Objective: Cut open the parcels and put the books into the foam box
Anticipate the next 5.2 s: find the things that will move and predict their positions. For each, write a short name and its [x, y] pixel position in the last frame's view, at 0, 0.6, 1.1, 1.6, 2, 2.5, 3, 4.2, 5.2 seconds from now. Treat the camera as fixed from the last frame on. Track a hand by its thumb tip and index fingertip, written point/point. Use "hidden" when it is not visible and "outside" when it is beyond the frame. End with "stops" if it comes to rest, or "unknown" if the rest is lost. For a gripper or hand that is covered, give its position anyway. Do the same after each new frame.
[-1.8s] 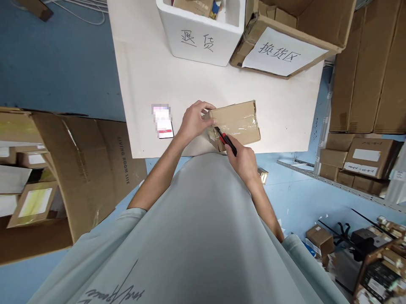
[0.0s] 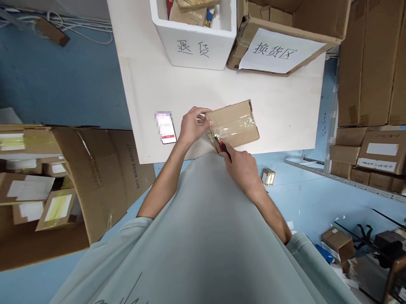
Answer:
red and black utility knife: [223, 147] [216, 146] [223, 145] [219, 144] [213, 136] [221, 156] [260, 140] [258, 127] [272, 135]
left hand: [211, 122]/[211, 112] [208, 124]/[208, 112] [213, 123]/[211, 114] [213, 124]/[212, 114] [213, 124]/[213, 116] [210, 123]/[214, 115] [214, 118]/[215, 106] [255, 130]/[256, 119] [235, 134]/[239, 126]
right hand: [226, 153]/[223, 144] [228, 157]/[219, 142] [228, 151]/[223, 140] [222, 149]/[222, 139] [218, 147]/[219, 140] [222, 161]/[222, 154] [260, 146]/[259, 137] [262, 135]/[260, 127] [271, 140]/[266, 141]

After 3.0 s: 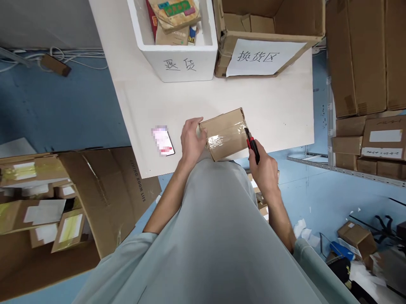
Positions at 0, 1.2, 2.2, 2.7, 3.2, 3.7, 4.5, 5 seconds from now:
small taped cardboard parcel: [225, 135] [224, 134] [218, 138] [210, 143] [219, 136] [237, 135] stops
red and black utility knife: [252, 144] [250, 132] [266, 137] [239, 137] [248, 135] [267, 130] [227, 139] [240, 137]
left hand: [206, 129]/[206, 117] [247, 135]/[248, 124] [228, 141]/[231, 133] [200, 153]/[202, 144] [208, 144]/[196, 135] [216, 141]/[217, 137] [214, 145]/[217, 137] [213, 144]/[216, 138]
right hand: [252, 151]/[252, 141] [255, 140]/[252, 131] [265, 142]/[261, 144] [235, 133]/[236, 137] [245, 129]/[246, 135] [266, 134]/[264, 134] [237, 139]/[228, 137] [248, 137]/[241, 136]

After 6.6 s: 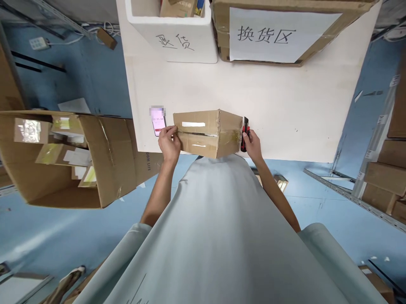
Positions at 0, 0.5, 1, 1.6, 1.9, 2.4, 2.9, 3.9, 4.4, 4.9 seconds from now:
small taped cardboard parcel: [210, 133] [210, 130] [212, 129] [214, 129] [215, 130] [218, 137] [218, 134] [216, 129] [218, 136] [219, 131]
red and black utility knife: [245, 133] [242, 128] [245, 126] [200, 141] [199, 142] [197, 154] [199, 156] [244, 136] [246, 141] [247, 145]
left hand: [174, 134]/[179, 127] [188, 135]/[190, 122] [196, 123]/[194, 104] [198, 123]/[200, 109] [199, 122]/[201, 110] [199, 130]/[204, 120] [198, 124]/[201, 112] [233, 143]/[240, 131] [234, 144]/[240, 132] [234, 136]/[240, 124]
right hand: [244, 132]/[242, 135] [239, 128]/[237, 130] [237, 129]/[242, 125] [196, 145]/[201, 134] [193, 145]/[200, 137] [194, 159]/[201, 153] [199, 163]/[204, 152] [244, 144]/[248, 134] [245, 148]/[245, 143] [249, 158]/[250, 148]

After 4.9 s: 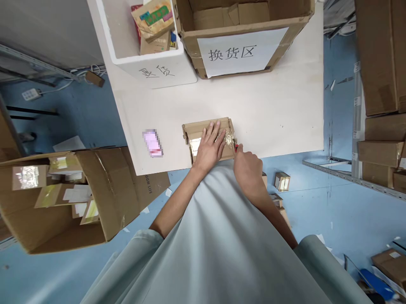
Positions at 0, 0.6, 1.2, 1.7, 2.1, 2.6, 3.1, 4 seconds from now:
small taped cardboard parcel: [209, 140] [209, 142] [210, 142] [195, 147] [181, 147] [191, 144] [203, 141] [205, 140]
red and black utility knife: [237, 148] [234, 145] [232, 142] [257, 137] [244, 139] [220, 146] stops
left hand: [224, 142]/[227, 130] [223, 144]/[227, 131] [225, 144]/[227, 130] [196, 152]/[197, 137] [158, 159]/[160, 144] [164, 149]/[167, 145] [175, 149]/[179, 147] [181, 169]/[184, 172]

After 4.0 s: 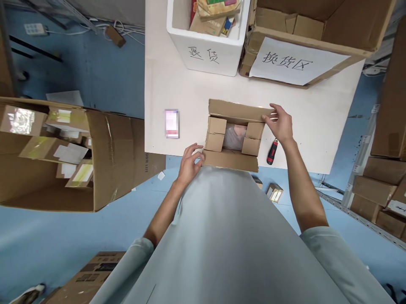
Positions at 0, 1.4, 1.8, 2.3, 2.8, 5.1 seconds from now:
small taped cardboard parcel: [234, 137] [232, 136] [230, 131] [229, 128] [229, 128] [233, 131]
left hand: [202, 158]/[204, 162] [215, 153]/[215, 144] [211, 149]/[210, 150] [208, 147]/[208, 148] [207, 148]/[207, 148] unknown
right hand: [262, 115]/[267, 104] [253, 126]/[259, 113] [243, 126]/[252, 113] [235, 140]/[238, 123] [238, 140]/[240, 124] [241, 152]/[249, 121]

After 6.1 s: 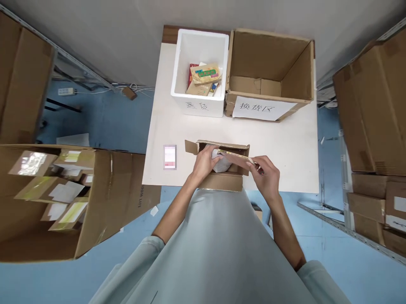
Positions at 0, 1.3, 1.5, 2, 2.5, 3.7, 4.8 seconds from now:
thin peach picture book: [235, 160] [205, 150] [198, 152] [203, 146] [211, 162] [215, 146] [168, 41]
left hand: [221, 158]/[221, 149] [207, 154]/[208, 151] [187, 146]/[188, 136] [193, 158]/[196, 150] [196, 151]/[202, 157] [209, 140]/[207, 148] [169, 97]/[161, 73]
right hand: [249, 162]/[246, 162] [210, 167]/[212, 161] [217, 161]/[220, 158] [222, 161]/[225, 157] [231, 157]/[230, 154] [235, 140]/[236, 156] [206, 105]/[215, 90]

